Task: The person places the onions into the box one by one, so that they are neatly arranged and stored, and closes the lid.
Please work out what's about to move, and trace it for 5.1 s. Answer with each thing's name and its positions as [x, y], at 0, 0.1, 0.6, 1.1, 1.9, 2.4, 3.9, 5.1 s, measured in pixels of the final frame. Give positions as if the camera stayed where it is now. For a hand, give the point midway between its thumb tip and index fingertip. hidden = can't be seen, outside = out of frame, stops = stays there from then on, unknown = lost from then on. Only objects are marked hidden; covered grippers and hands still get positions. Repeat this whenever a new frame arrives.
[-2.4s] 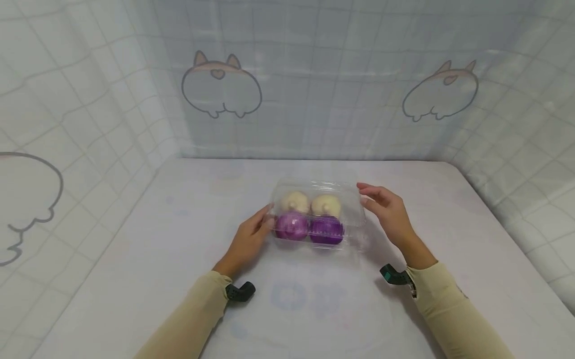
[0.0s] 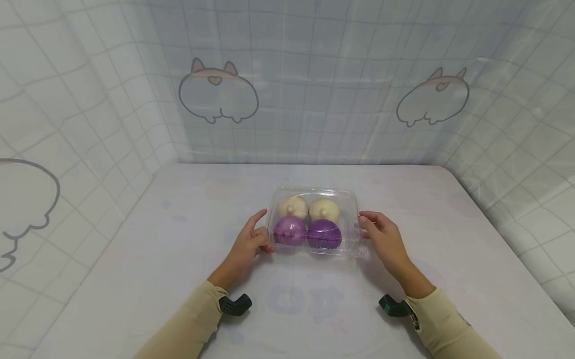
right hand: [353, 217] [353, 218] [351, 228] [353, 228] [353, 230] [352, 231] [350, 232] [354, 229]

